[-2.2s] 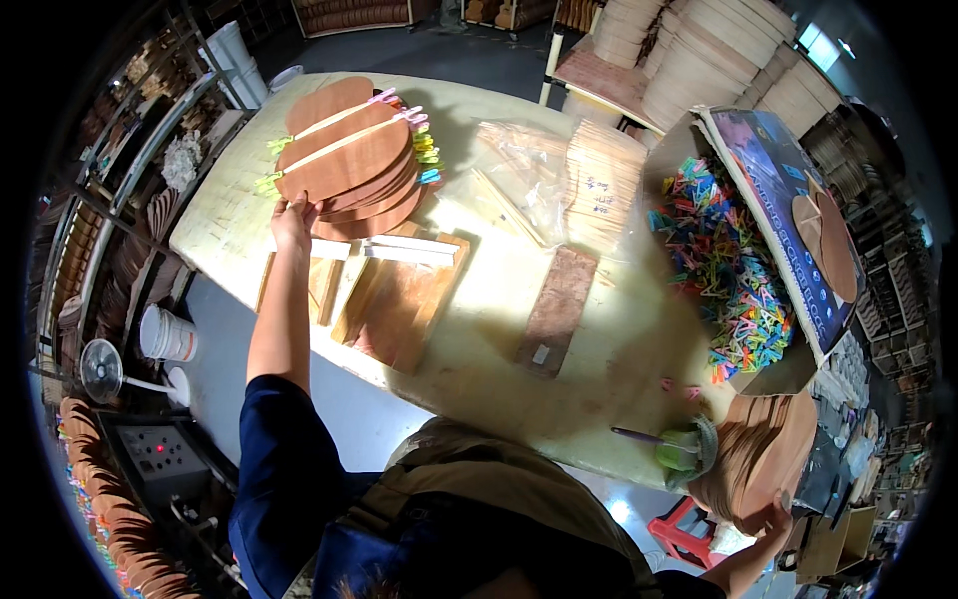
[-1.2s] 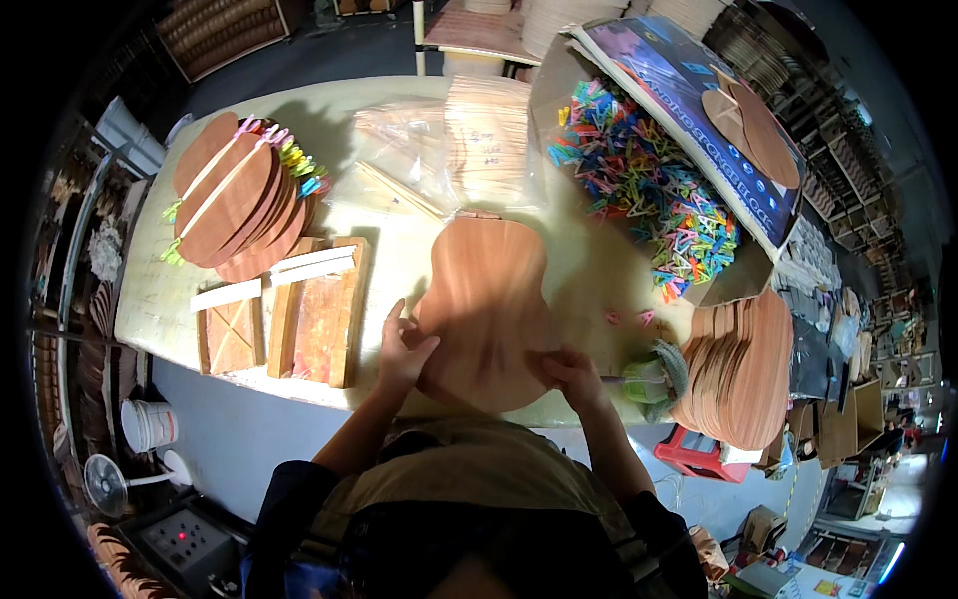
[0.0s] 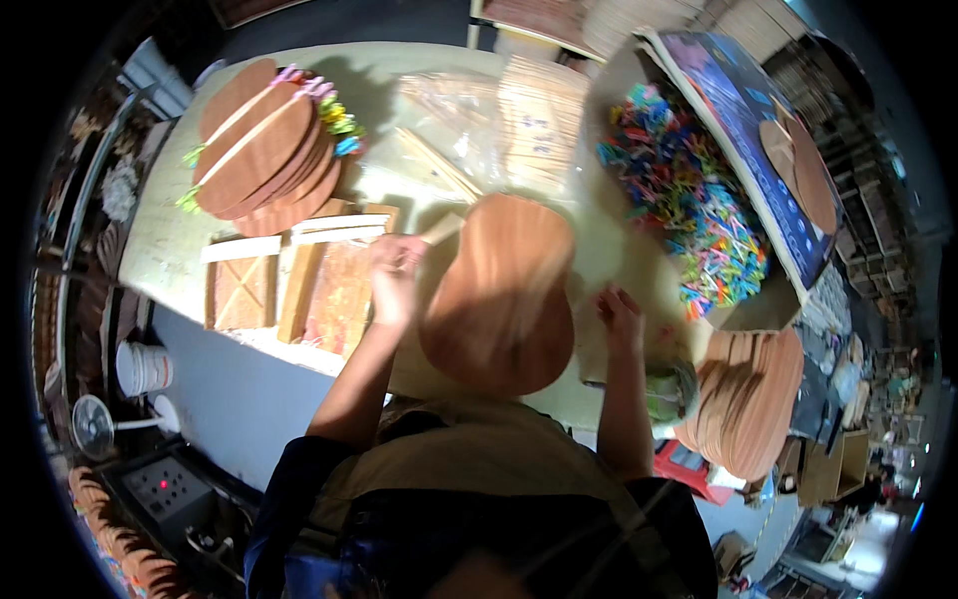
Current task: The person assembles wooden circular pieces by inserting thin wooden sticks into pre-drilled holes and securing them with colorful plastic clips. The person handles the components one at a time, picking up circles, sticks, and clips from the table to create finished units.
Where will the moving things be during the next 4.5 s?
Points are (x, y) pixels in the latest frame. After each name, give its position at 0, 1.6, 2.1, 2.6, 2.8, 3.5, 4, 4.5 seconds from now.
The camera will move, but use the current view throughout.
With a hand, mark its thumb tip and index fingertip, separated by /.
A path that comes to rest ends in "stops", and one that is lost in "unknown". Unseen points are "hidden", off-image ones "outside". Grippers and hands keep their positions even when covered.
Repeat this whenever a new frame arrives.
short thin wooden stick: (419, 244) (511, 278) (500, 274) (501, 278) (502, 279) (504, 284) (510, 275) (510, 275)
pink plastic clip: (608, 299) (573, 293) stops
pink plastic clip: hidden (614, 258) (462, 247) (455, 263) (463, 261) (450, 260) stops
handful of colorful plastic clips: hidden hidden hidden hidden hidden (644, 175) (621, 280) (632, 293)
left hand: (421, 247)/(420, 249) (526, 283)/(524, 281) (519, 271)/(531, 264) (523, 271)/(531, 267) (524, 277)/(528, 272) (514, 293)/(514, 288) (478, 267)/(484, 244) (245, 264)/(247, 267)
right hand: (611, 291)/(607, 289) (603, 254)/(617, 256) (445, 238)/(443, 232) (432, 261)/(434, 260) (443, 256)/(445, 251) (622, 197)/(644, 176) (609, 295)/(617, 286) (634, 314)/(639, 298)

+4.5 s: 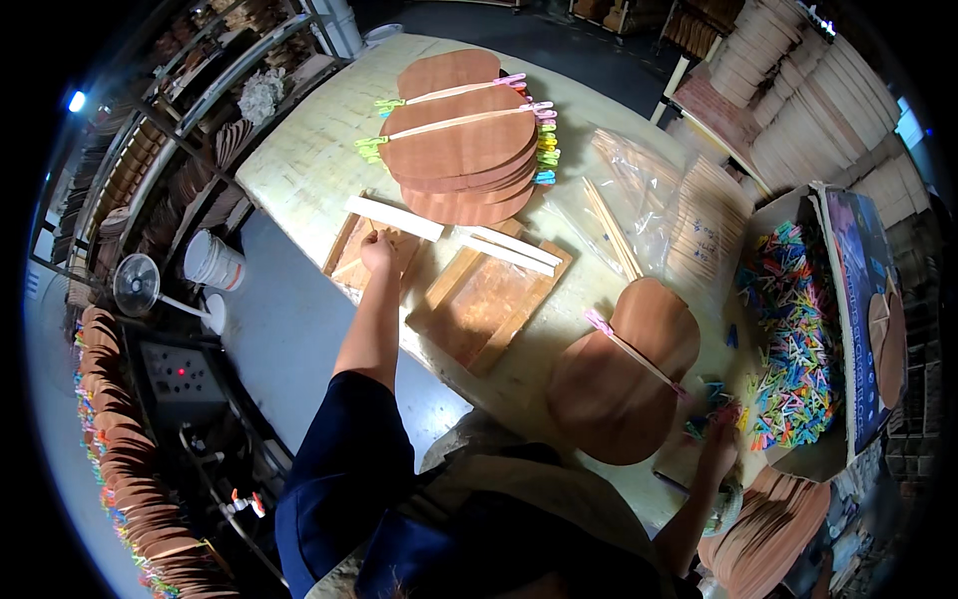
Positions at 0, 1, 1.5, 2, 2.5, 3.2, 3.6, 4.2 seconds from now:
long thin wooden stick: (392, 222) (616, 400) (619, 400) (619, 401) (615, 401) (607, 397) (600, 398) (619, 403)
green plastic clip: hidden hidden hidden hidden hidden (645, 336) (547, 347) (550, 354)
left hand: (376, 234)/(375, 237) (602, 393)/(604, 392) (608, 395)/(609, 396) (609, 395)/(610, 395) (609, 395)/(608, 396) (611, 401)/(613, 399) stops
right hand: (711, 425)/(720, 412) (662, 434)/(669, 434) (671, 445)/(665, 441) (689, 410)/(706, 408) (694, 381)/(708, 366) (634, 339)/(634, 337) (534, 328)/(533, 327) (693, 382)/(694, 369)

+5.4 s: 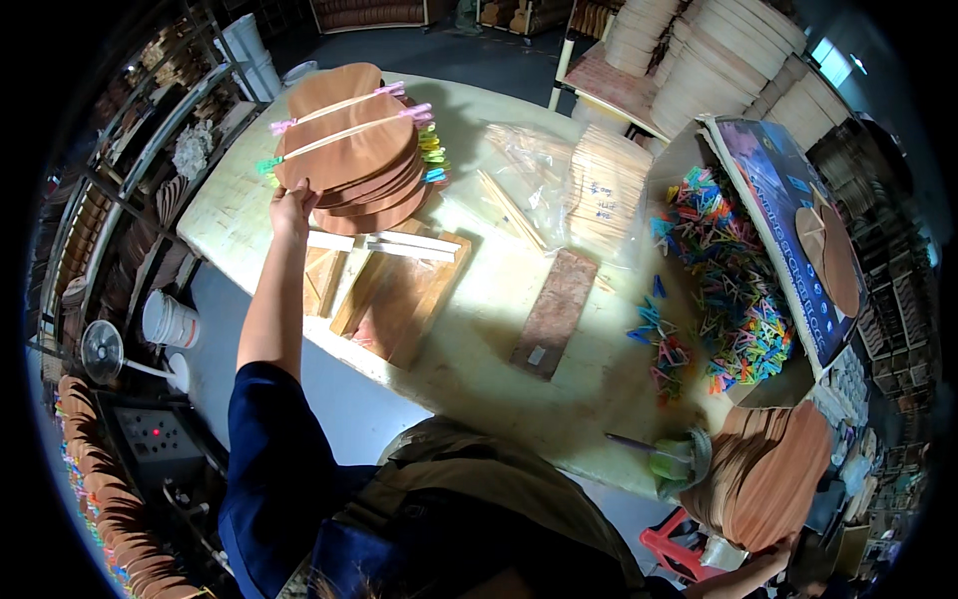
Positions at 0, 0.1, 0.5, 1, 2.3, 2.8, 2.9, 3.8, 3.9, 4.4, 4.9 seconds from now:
guitar-shaped wooden panel: (784, 476) (805, 476) (592, 348) (547, 337) stops
light blue plastic clip: hidden hidden hidden hidden hidden (643, 314) (629, 296) (502, 291) stops
left hand: (303, 180)/(297, 176) (301, 179)/(291, 180) (482, 309)/(482, 297) (466, 299)/(456, 284) (562, 327)/(561, 325) (561, 327)/(561, 325) (562, 327)/(563, 325) (562, 330)/(567, 325) (563, 332)/(562, 328) (494, 292)/(497, 279) (309, 243)/(315, 249)
right hand: (799, 535)/(790, 526) (803, 547)/(798, 534) (641, 429)/(644, 421) (625, 345)/(640, 340) (614, 354)/(613, 354) (633, 321)/(642, 308) (625, 303)/(634, 289) (546, 259)/(548, 253) (616, 260)/(630, 249) (615, 359)/(620, 346) (616, 381)/(622, 371)

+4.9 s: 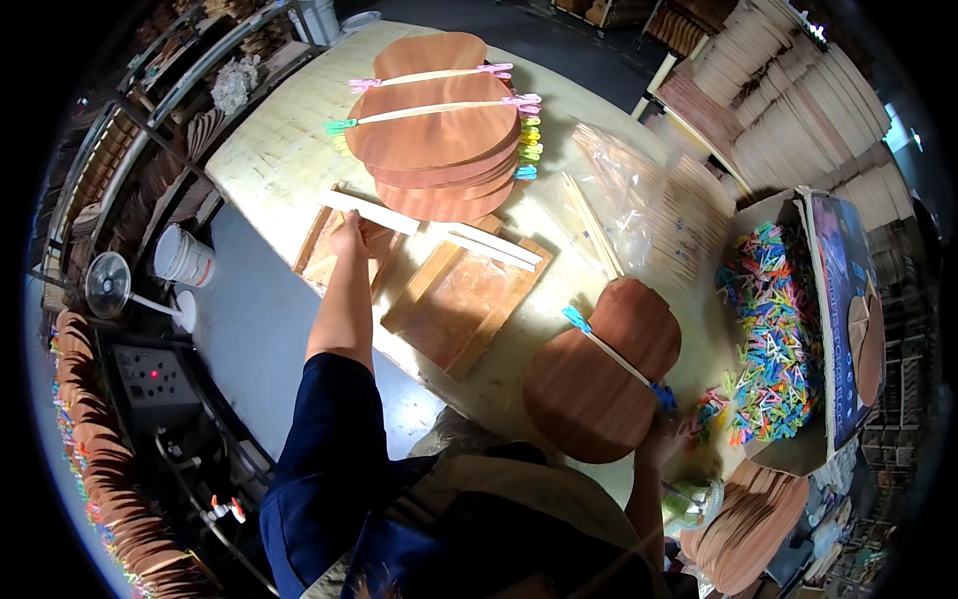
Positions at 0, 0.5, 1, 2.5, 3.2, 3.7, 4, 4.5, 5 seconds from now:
guitar-shaped wooden panel: (605, 371) (605, 371) (605, 371) (605, 371) (606, 374) (531, 190) (414, 92) (423, 88) (423, 88)
guitar-shaped wooden panel: hidden hidden hidden hidden hidden (771, 535) (818, 532) (613, 375) (597, 364)
short thin wooden stick: (618, 358) (618, 358) (618, 358) (618, 358) (618, 360) (541, 155) (409, 63) (419, 61) (419, 61)
long thin wooden stick: (367, 213) (419, 238) (594, 396) (580, 392) (592, 394) (529, 218) (411, 92) (419, 87) (419, 87)
dark blue plastic clip: (663, 395) (663, 395) (663, 395) (663, 395) (660, 392) (629, 184) (479, 59) stops
light blue plastic clip: (576, 319) (576, 319) (576, 319) hidden (576, 322) (451, 129) (344, 71) (357, 69) (357, 69)
teal plastic clip: hidden hidden (650, 434) (656, 439) (653, 437) (639, 248) (501, 83) (508, 78) (508, 78)
blue plastic clip: hidden hidden hidden (533, 337) (533, 350) (404, 191) (317, 108) (329, 103) (329, 103)
left hand: (355, 212)/(360, 221) (408, 250)/(406, 252) (589, 392)/(592, 392) (589, 387)/(600, 386) (533, 394)/(530, 382) (444, 269)/(441, 251) (356, 130)/(358, 129) (403, 191)/(392, 192) (464, 242)/(468, 245)
right hand: (652, 416)/(659, 408) (645, 418)/(664, 405) (657, 432)/(654, 427) (523, 320)/(520, 315) (781, 532)/(791, 550) (751, 568)/(751, 578) (775, 591)/(779, 579) (636, 446)/(635, 439) (662, 431)/(666, 417)

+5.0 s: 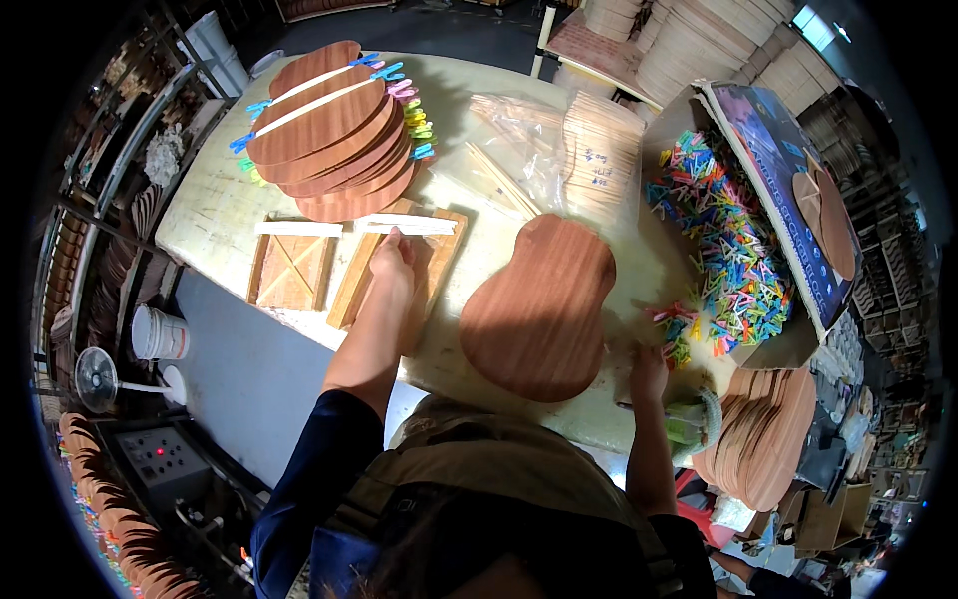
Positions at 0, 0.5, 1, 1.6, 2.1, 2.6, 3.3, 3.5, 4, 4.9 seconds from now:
short thin wooden stick: (404, 229) (526, 269) (554, 292) stops
long thin wooden stick: hidden hidden hidden hidden hidden hidden (290, 238) (297, 243) (530, 304) (554, 328)
white plastic clip: hidden (615, 357) (615, 317) stops
white plastic clip: hidden hidden (632, 335) (642, 305) (507, 271) stops
left hand: (392, 231)/(397, 233) (512, 272)/(511, 270) (558, 295)/(558, 293) (561, 297)/(562, 294) (552, 295)/(562, 282) (564, 297)/(567, 291) (288, 234)/(289, 245) (282, 241)/(280, 248) (502, 307)/(505, 304) (539, 334)/(541, 332)
right hand: (639, 361)/(639, 346) (607, 359)/(612, 344) (619, 326)/(616, 328) (634, 305)/(642, 297) (479, 259)/(484, 259) (655, 322)/(660, 307) (616, 347)/(616, 345) (613, 350)/(615, 340) (621, 353)/(623, 347) (623, 367)/(619, 366)

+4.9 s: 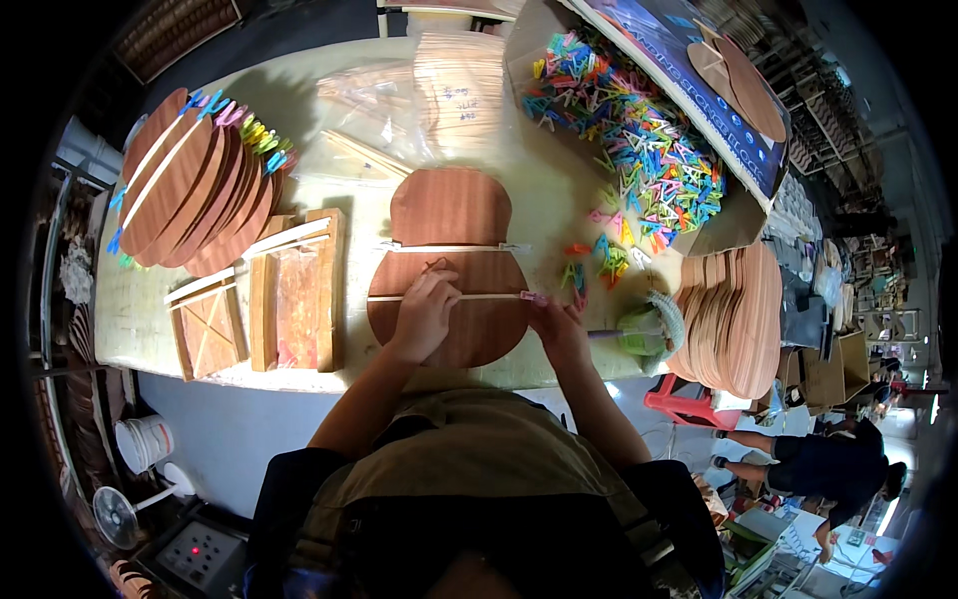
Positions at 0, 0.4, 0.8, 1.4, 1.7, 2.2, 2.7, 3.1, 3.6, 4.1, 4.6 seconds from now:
guitar-shaped wooden panel: (449, 268) (449, 268) (449, 268) (449, 268) (449, 268) (458, 271) (232, 158) (160, 167) (184, 155) stops
guitar-shaped wooden panel: hidden hidden hidden hidden hidden (754, 315) (754, 315) (746, 314) (740, 321) (765, 329) (484, 260)
short thin wooden stick: (449, 249) (449, 249) (449, 249) (449, 249) (449, 249) (458, 252) (211, 129) (144, 149) (178, 133) stops
long thin wooden stick: (448, 297) (453, 303) (438, 305) (423, 315) (425, 314) (449, 304) (216, 186) (154, 171) (187, 162) stops
white plastic clip: (515, 247) (515, 247) (515, 247) (515, 247) (515, 247) (525, 247) (294, 66) (185, 96) hidden hidden hidden
white plastic clip: (388, 246) (388, 246) (388, 246) (396, 247) (400, 248) (406, 249) (164, 183) (114, 199) hidden hidden hidden
pink plastic clip: (533, 298) (549, 303) (549, 303) (549, 303) (549, 303) (550, 295) (343, 103) (210, 99) hidden hidden hidden
yellow-green plastic clip: hidden hidden (480, 232) (374, 294) (379, 298) (387, 304) (174, 251) (112, 244) hidden hidden hidden
left hand: (452, 298)/(453, 296) (466, 300)/(468, 299) (470, 302)/(472, 302) (468, 289)/(471, 276) (473, 299)/(478, 288) (409, 347)/(395, 340) (228, 282)/(219, 269) (138, 248)/(133, 259) (582, 315)/(613, 286) (685, 376)/(719, 345) (435, 294)/(427, 268)
right hand: (557, 298)/(552, 299) (567, 252)/(568, 245) (473, 224)/(474, 211) (357, 294)/(358, 292) (374, 290)/(369, 283) (779, 335)/(801, 350) (766, 363)/(782, 379) (759, 354)/(763, 367) (752, 361)/(762, 375) (791, 385)/(792, 385) (609, 278)/(609, 269)

